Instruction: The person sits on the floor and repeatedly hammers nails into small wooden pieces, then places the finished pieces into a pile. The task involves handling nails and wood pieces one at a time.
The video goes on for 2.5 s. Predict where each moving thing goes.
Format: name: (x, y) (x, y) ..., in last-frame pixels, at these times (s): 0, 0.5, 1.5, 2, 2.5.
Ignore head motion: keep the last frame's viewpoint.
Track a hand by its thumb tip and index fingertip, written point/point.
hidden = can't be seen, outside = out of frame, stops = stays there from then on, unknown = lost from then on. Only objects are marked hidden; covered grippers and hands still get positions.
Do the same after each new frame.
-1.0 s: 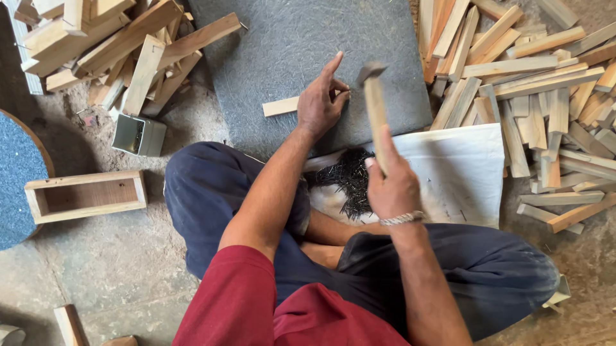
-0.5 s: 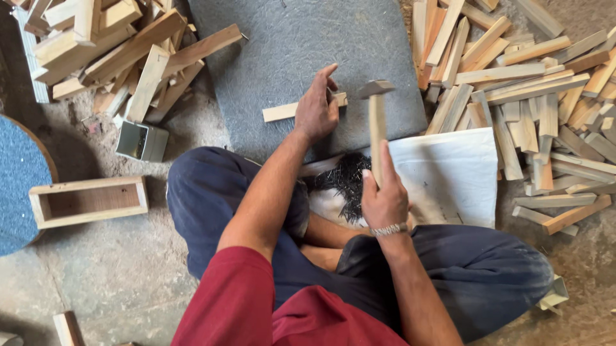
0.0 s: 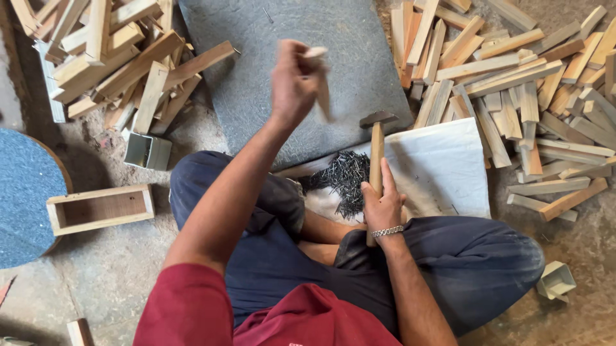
wooden-handled hammer: (376, 160) (370, 152) (351, 141) (362, 142) (361, 140)
small pale wooden stick: (321, 85) (297, 112) stops
left hand: (319, 71)/(305, 62) (318, 180)/(317, 161) (323, 168)/(324, 164) (326, 101)/(328, 96) (324, 104)/(329, 99)
right hand: (363, 186)/(385, 161) (357, 180)/(379, 150) (344, 170)/(362, 138) (350, 168)/(370, 142) (349, 169)/(369, 143)

